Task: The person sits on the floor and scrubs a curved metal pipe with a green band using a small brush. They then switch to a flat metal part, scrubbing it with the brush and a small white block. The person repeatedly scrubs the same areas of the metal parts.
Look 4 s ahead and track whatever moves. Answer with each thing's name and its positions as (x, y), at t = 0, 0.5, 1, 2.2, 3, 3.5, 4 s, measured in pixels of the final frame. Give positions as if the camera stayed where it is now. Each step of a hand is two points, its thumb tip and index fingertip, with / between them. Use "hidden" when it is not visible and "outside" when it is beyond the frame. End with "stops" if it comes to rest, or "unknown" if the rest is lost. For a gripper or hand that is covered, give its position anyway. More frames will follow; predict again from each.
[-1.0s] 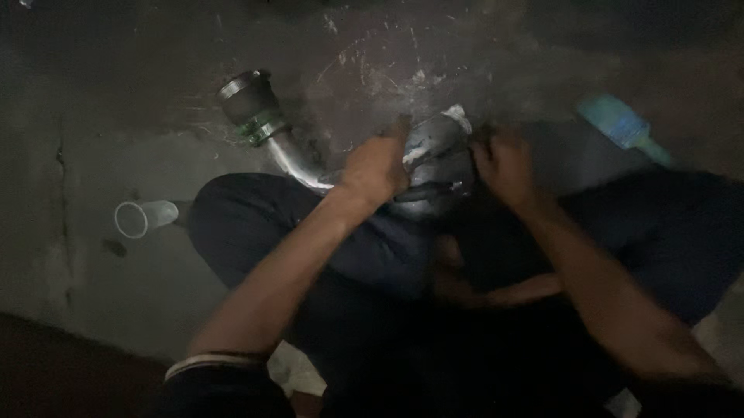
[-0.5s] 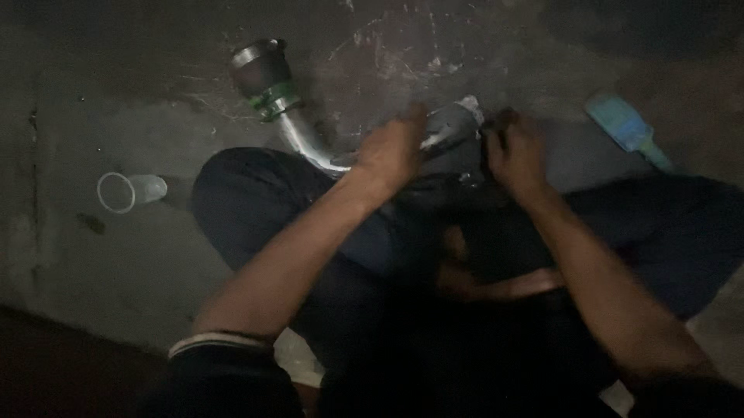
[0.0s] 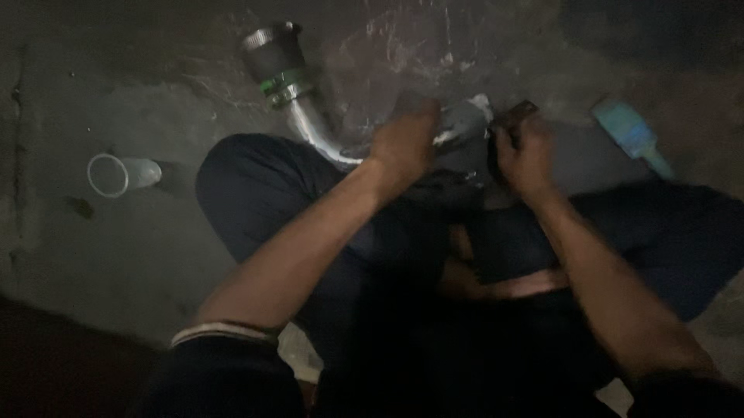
curved metal pipe with green band: (360, 154) (359, 156) (360, 154) (364, 155) (361, 156) (363, 165) (370, 167)
small dark scrubbing brush: (508, 120) (507, 118) (505, 121) (506, 115) (508, 121) (519, 119) (538, 113)
left hand: (428, 149)/(430, 115) (430, 146)/(435, 113) (431, 147)/(435, 110) (425, 145)/(435, 109) (423, 145)/(434, 109) (425, 146)/(429, 111) (436, 129)/(430, 103)
right hand: (500, 131)/(500, 126) (499, 131)/(502, 123) (498, 133)/(498, 123) (504, 120)/(508, 118) (500, 133)/(501, 129) (501, 136)/(506, 141) (514, 117)/(519, 118)

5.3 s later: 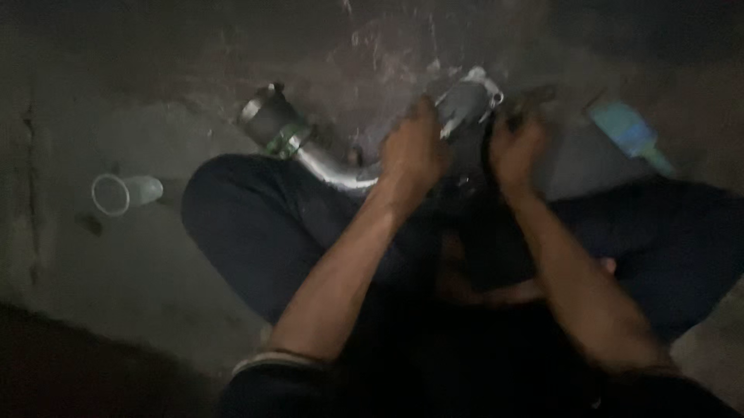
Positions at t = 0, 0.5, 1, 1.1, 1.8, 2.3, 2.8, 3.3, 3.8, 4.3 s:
curved metal pipe with green band: (371, 175) (371, 177) (370, 177) (372, 176) (375, 176) (360, 178) (382, 154) (384, 145) stops
small dark scrubbing brush: (520, 109) (517, 118) (491, 130) (476, 141) (488, 142) (515, 149) (475, 108) (446, 106) (429, 117) (437, 115)
left hand: (435, 146)/(423, 115) (435, 148)/(424, 120) (436, 141)/(423, 111) (450, 133)/(427, 108) (437, 137)/(430, 106) (426, 158)/(414, 100) (412, 163)/(386, 104) (396, 150)/(390, 97) (403, 143)/(385, 90) (403, 144)/(388, 100)
right hand: (499, 114)/(499, 118) (501, 122)/(500, 125) (482, 134)/(482, 136) (469, 137)/(479, 129) (482, 146)/(485, 153) (516, 125)/(519, 134) (454, 100)/(456, 112) (431, 110)/(443, 97) (416, 124)/(429, 118) (427, 118)/(436, 111)

